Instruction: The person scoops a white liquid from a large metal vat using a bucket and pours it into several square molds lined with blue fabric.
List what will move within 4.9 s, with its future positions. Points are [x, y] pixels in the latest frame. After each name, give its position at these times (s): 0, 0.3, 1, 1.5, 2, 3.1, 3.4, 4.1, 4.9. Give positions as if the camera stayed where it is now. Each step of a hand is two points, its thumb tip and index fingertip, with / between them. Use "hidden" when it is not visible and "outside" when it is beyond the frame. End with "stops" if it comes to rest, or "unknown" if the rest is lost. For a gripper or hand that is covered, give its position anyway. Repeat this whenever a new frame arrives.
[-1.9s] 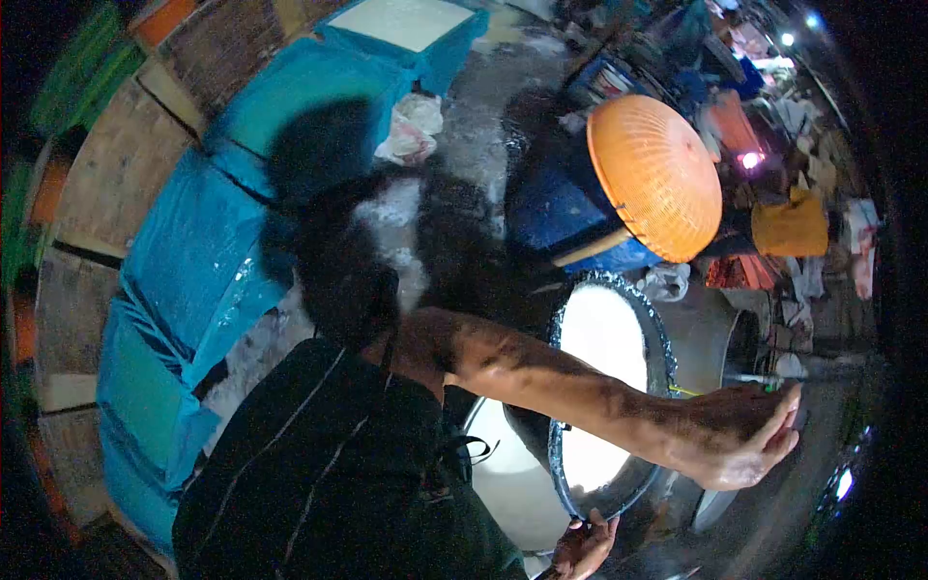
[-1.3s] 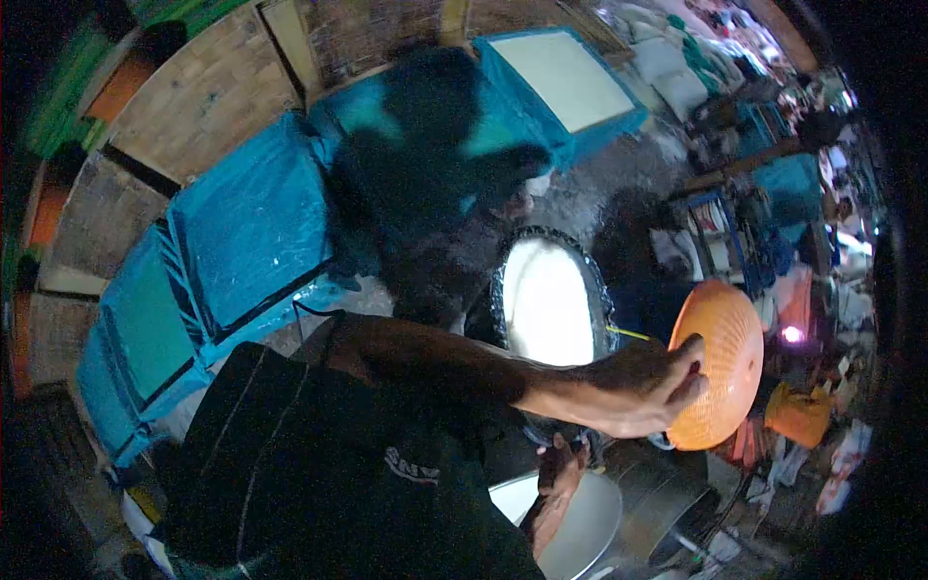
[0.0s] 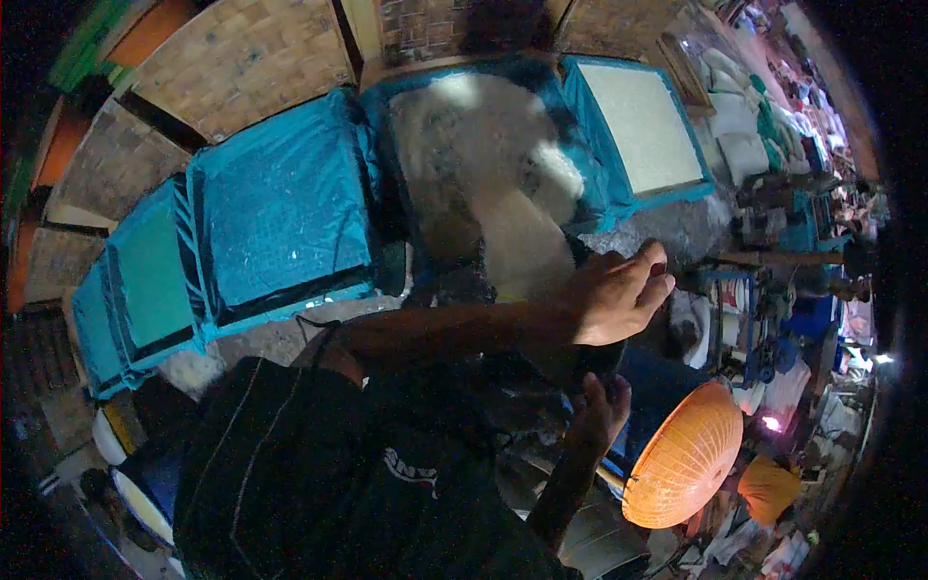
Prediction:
black bucket with yellow and green handle: [551, 302] [547, 296] [571, 293] [556, 310] [536, 283] [510, 181] [530, 449] outside [434, 535]
left hand: [665, 282]/[655, 263] [653, 279]/[646, 258] [558, 268]/[572, 250] [522, 264]/[527, 240] [482, 214]/[484, 205] [432, 56]/[429, 51] [600, 459]/[604, 389] outside [435, 497]/[435, 491]
right hand: [591, 377]/[605, 373] [591, 360]/[603, 356] [562, 292]/[576, 291] [545, 253]/[548, 248] [517, 219]/[518, 203] [503, 492]/[523, 482] [474, 577]/[497, 566] outside [426, 517]/[442, 525]

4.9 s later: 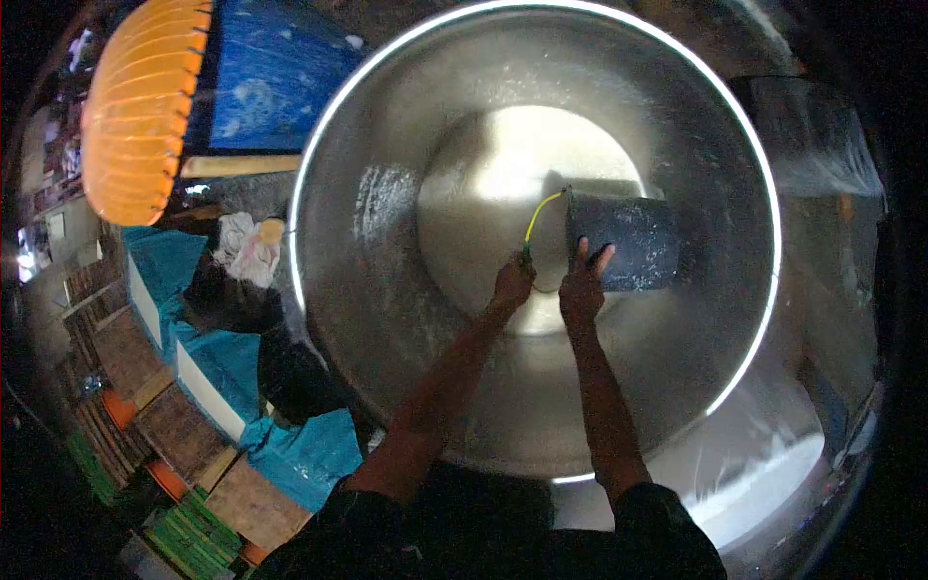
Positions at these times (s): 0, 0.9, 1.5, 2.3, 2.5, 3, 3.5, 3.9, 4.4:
black bucket with yellow and green handle: [621, 244] [506, 274] [495, 350] [332, 536] [332, 528] [312, 524] [309, 536] [309, 540] [310, 548]
left hand: [531, 263]/[526, 259] [480, 294]/[469, 280] [486, 475]/[480, 444] outside outside [263, 568]/[259, 563] [264, 566]/[264, 556] [265, 560]/[265, 552] [276, 553]/[271, 550]
right hand: [573, 274]/[588, 240] [560, 282]/[561, 277] [628, 354]/[644, 321] [496, 568]/[496, 553] [420, 531]/[411, 511] [319, 501]/[308, 490] [304, 529]/[298, 524] [301, 539]/[295, 535] [294, 545]/[289, 540]

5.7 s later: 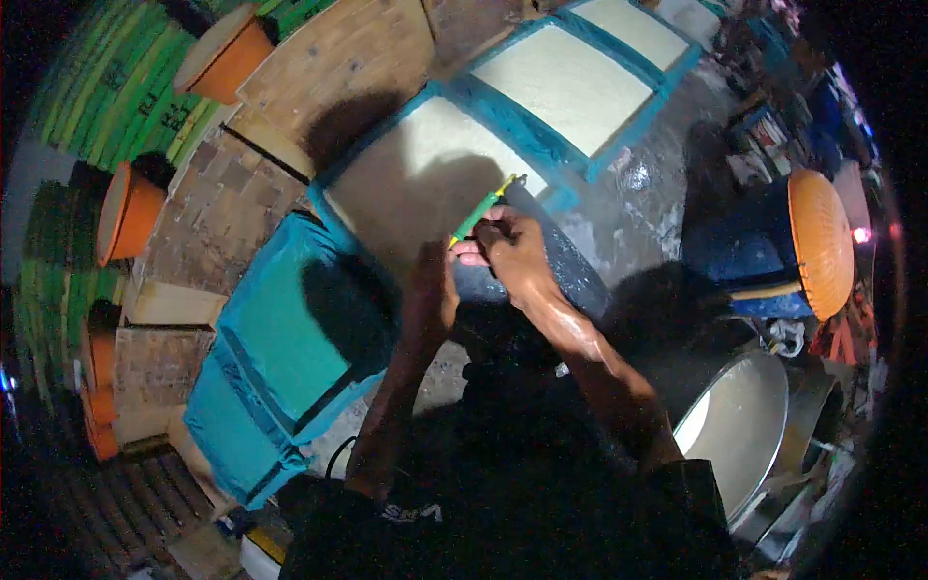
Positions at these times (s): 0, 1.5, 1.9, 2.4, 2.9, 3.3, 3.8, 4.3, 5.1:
black bucket with yellow and green handle: [525, 273] [641, 183] [801, 396] [726, 440] [651, 444] [635, 402] [652, 408] [713, 445] [731, 396]
left hand: [446, 262]/[448, 232] [577, 83]/[543, 72] [837, 423]/[839, 405] [749, 432]/[750, 426] [624, 415]/[623, 410] [608, 369]/[606, 359] [673, 424]/[674, 411] [758, 468]/[758, 460] [812, 464]/[829, 446]
right hand: [483, 218]/[475, 214] [749, 372]/[757, 352] [734, 432]/[731, 422] [696, 471]/[701, 469] [641, 429]/[660, 425] [628, 395]/[643, 390] [632, 446]/[625, 446] [677, 501]/[685, 498] [757, 452]/[764, 437]

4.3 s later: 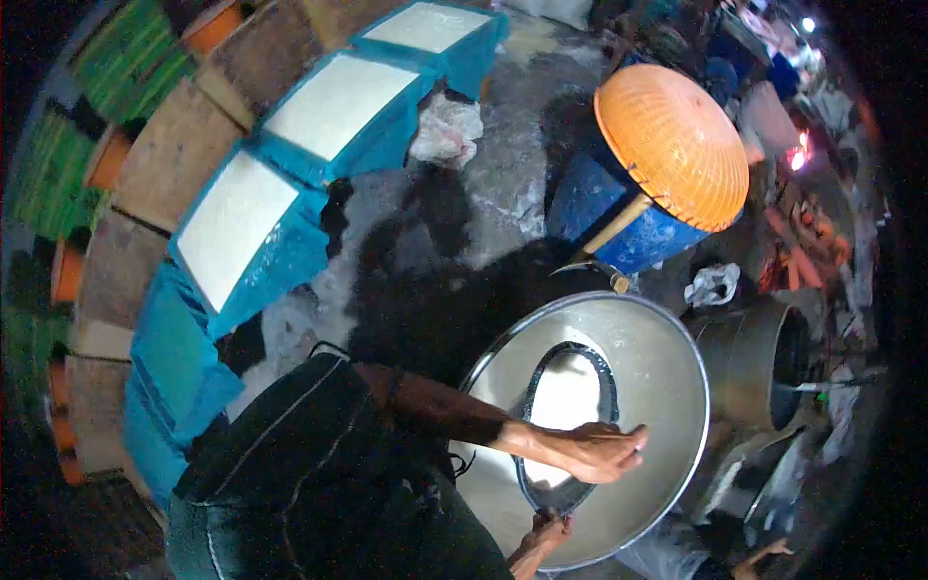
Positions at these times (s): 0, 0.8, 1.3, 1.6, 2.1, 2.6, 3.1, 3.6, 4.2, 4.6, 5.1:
black bucket with yellow and green handle: [566, 425] [444, 332] [235, 338] [200, 361] [179, 371] [170, 367] [159, 363] [145, 352] [136, 351] [125, 346] [132, 328]
left hand: [633, 453]/[634, 440] [510, 457]/[454, 377] [130, 308]/[140, 297] [100, 321]/[113, 315] [88, 334]/[97, 332] [87, 327]/[82, 335] [87, 322]/[79, 330] [86, 321]/[80, 330] [95, 332]/[94, 341] [95, 354]/[97, 362] [119, 389]/[120, 390]
right hand: [552, 505]/[569, 500] [596, 428]/[610, 400] [372, 319]/[368, 291] [292, 315]/[290, 295] [240, 314]/[236, 291] [202, 297]/[201, 280] [166, 291]/[160, 285] [137, 282]/[139, 279] [126, 285]/[123, 287] [115, 307]/[112, 299] [110, 334]/[108, 325]

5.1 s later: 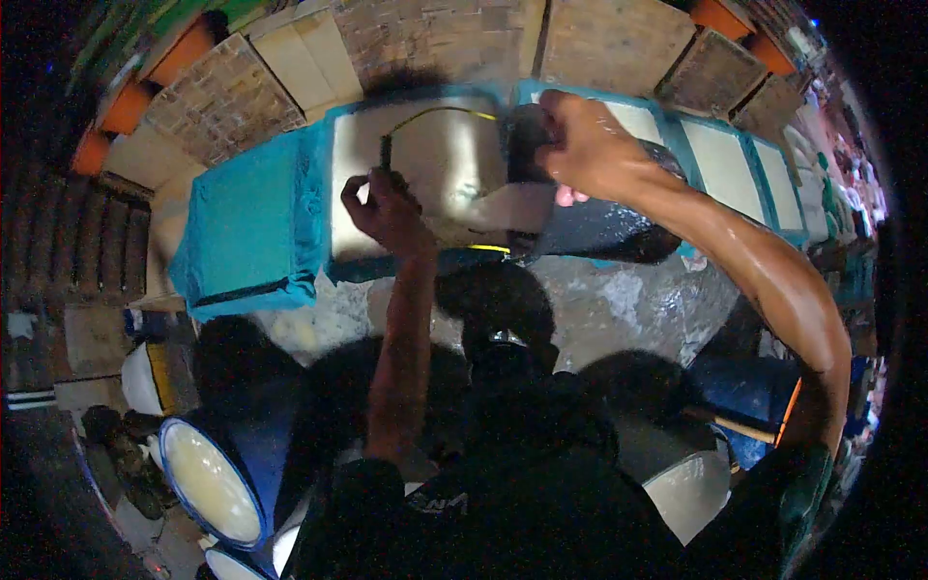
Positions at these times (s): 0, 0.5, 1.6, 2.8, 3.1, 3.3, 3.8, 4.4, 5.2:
black bucket with yellow and green handle: [594, 196] [559, 179] [746, 478] [605, 447] [616, 440] [630, 446] [697, 492] [781, 405] [809, 227]
left hand: [370, 171]/[365, 171] [368, 185]/[351, 169] [785, 478]/[787, 475] [620, 412]/[617, 404] [636, 447]/[637, 440] [658, 465]/[658, 458] [753, 523]/[752, 516] unknown
right hand: [547, 148]/[551, 134] [447, 163]/[453, 132] [672, 508]/[669, 503] [607, 430]/[615, 441] [579, 462]/[572, 462] [577, 468]/[570, 465] [615, 551]/[614, 554] [753, 520]/[733, 525] [813, 277]/[812, 274]

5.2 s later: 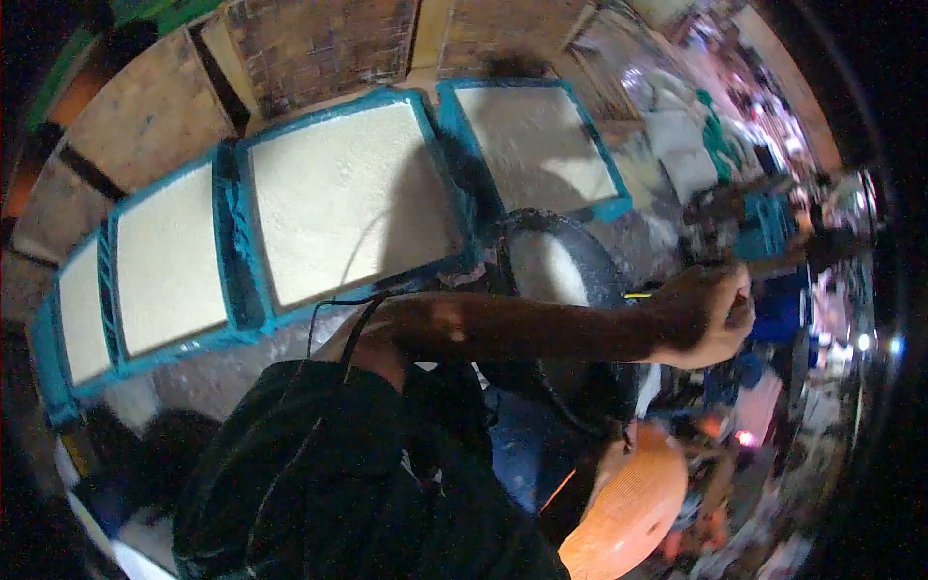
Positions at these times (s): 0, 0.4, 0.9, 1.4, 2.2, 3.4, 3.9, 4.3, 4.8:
black bucket with yellow and green handle: [563, 322] [617, 233] [639, 218] [654, 220] [669, 218] [690, 214] [683, 193] [680, 176] [681, 177]
left hand: [741, 315]/[739, 280] [703, 174]/[695, 146] [702, 157]/[694, 127] [713, 167]/[707, 135] [720, 174]/[721, 155] [707, 150]/[701, 131] [663, 118]/[659, 109] [625, 99]/[620, 94] [617, 121]/[613, 121]
right hand: [596, 391]/[602, 375] [681, 302]/[676, 294] [711, 251]/[706, 243] [724, 252]/[719, 242] [738, 254]/[735, 245] [750, 239]/[750, 229] [729, 205]/[728, 194] [702, 169]/[709, 156] [654, 158]/[657, 143]

